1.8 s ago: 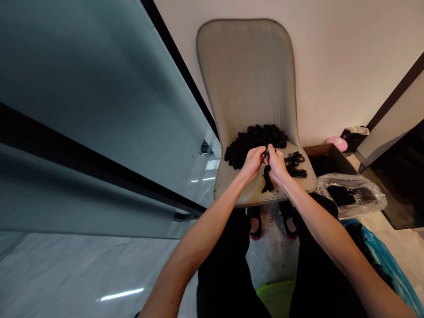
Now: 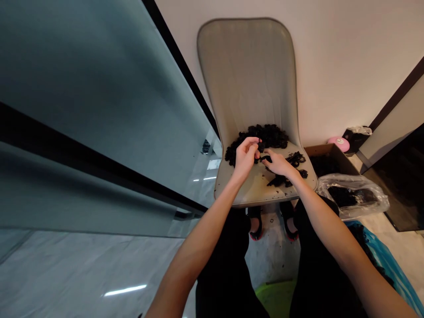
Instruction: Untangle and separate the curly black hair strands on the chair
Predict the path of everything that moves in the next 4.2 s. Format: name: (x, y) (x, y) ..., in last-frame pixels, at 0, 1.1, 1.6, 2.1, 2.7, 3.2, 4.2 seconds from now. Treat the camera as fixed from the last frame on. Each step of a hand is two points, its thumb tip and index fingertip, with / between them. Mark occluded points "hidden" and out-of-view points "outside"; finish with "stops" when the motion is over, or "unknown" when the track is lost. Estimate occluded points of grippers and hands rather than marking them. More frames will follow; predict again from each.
small black hair curl: (260, 145) (260, 147) (261, 149) (264, 149) (266, 152) (266, 148) (262, 148)
left hand: (258, 143)/(259, 142) (258, 143)/(259, 144) (261, 144)/(259, 147) (265, 146)/(265, 147) (267, 151)/(265, 158) (264, 151)/(266, 154) (260, 146)/(262, 146)
right hand: (263, 161)/(262, 153) (265, 144)/(264, 146) (262, 150)/(263, 149) (264, 146)/(265, 152) (265, 149)/(267, 152) (270, 146)/(269, 147) (262, 145)/(261, 146)

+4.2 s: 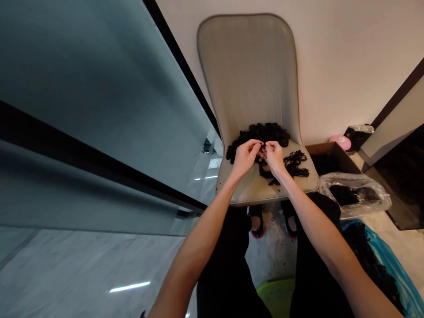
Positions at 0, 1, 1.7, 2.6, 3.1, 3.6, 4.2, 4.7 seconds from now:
left hand: (261, 145)/(263, 145) (260, 141)/(261, 144) (265, 144)/(262, 147) (256, 143)/(254, 140) (258, 146)/(256, 142) (248, 141)/(248, 141) (234, 143)/(236, 145) (232, 155)/(233, 154)

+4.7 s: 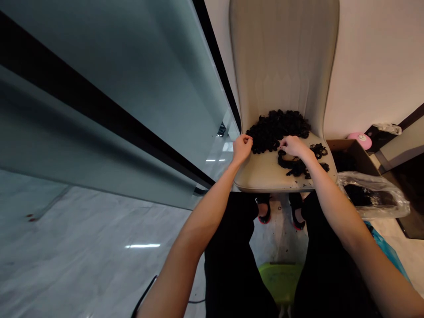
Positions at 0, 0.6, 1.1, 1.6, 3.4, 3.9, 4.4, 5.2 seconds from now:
long black hair strand bundle: (290, 165) (290, 165) (285, 163) (294, 155) (304, 159) (303, 162) (292, 161) (290, 160)
left hand: (251, 140)/(253, 140) (261, 138)/(262, 134) (263, 138)/(266, 134) (267, 132)/(272, 133) (303, 140)/(290, 148) (302, 141)/(289, 151) (299, 132)/(292, 142) (297, 132)/(290, 142)
right hand: (283, 149)/(279, 151) (305, 144)/(305, 140) (282, 165)/(282, 162) (293, 137)/(289, 139) (296, 130)/(297, 147) (294, 134)/(300, 149) (296, 127)/(295, 142) (295, 125)/(292, 140)

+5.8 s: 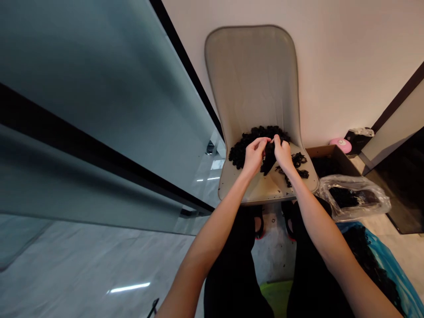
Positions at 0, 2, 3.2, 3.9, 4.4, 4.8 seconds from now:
long black hair strand bundle: (269, 158) (286, 174) (276, 170) (280, 169) stops
left hand: (267, 139)/(270, 141) (273, 153)/(270, 154) (257, 142)/(258, 148) (266, 143)/(266, 138) (246, 148)/(245, 148) (246, 151)/(246, 148)

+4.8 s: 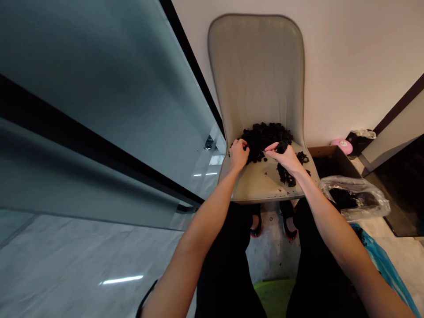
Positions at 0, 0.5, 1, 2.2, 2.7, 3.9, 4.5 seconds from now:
long black hair strand bundle: (284, 170) (285, 169) (285, 163) (280, 167) (278, 168) (269, 173) (275, 168)
left hand: (247, 148)/(247, 145) (245, 148)/(246, 145) (250, 147)/(255, 145) (275, 153)/(270, 151) (274, 156)/(269, 152) (272, 143)/(265, 152) (270, 146)/(263, 150)
right hand: (266, 152)/(266, 151) (276, 148)/(278, 150) (287, 135)/(275, 142) (269, 149)/(274, 162) (270, 148)/(278, 160) (268, 138)/(270, 154) (266, 139)/(277, 156)

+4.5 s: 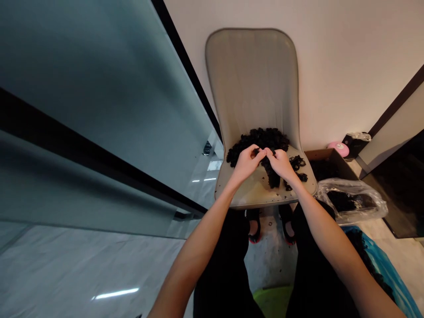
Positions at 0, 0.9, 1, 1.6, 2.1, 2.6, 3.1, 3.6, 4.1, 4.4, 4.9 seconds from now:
long black hair strand bundle: (271, 172) (276, 175) (277, 176) (278, 178) (267, 170) (270, 166) (277, 168) stops
left hand: (266, 150)/(259, 155) (267, 160)/(264, 162) (268, 161)/(264, 163) (270, 163)/(258, 169) (244, 141)/(244, 151) (253, 143)/(252, 142) (251, 144)/(250, 143) (240, 148)/(239, 149) (243, 150)/(243, 144) (242, 148)/(246, 147) (269, 148)/(269, 157)
right hand: (262, 144)/(273, 160) (264, 151)/(273, 164) (265, 152)/(273, 165) (264, 155)/(271, 171) (271, 139)/(267, 158) (272, 139)/(263, 155) (275, 140)/(267, 155) (273, 144)/(268, 157) (276, 143)/(270, 157) (275, 145)/(270, 158) (279, 138)/(267, 149)

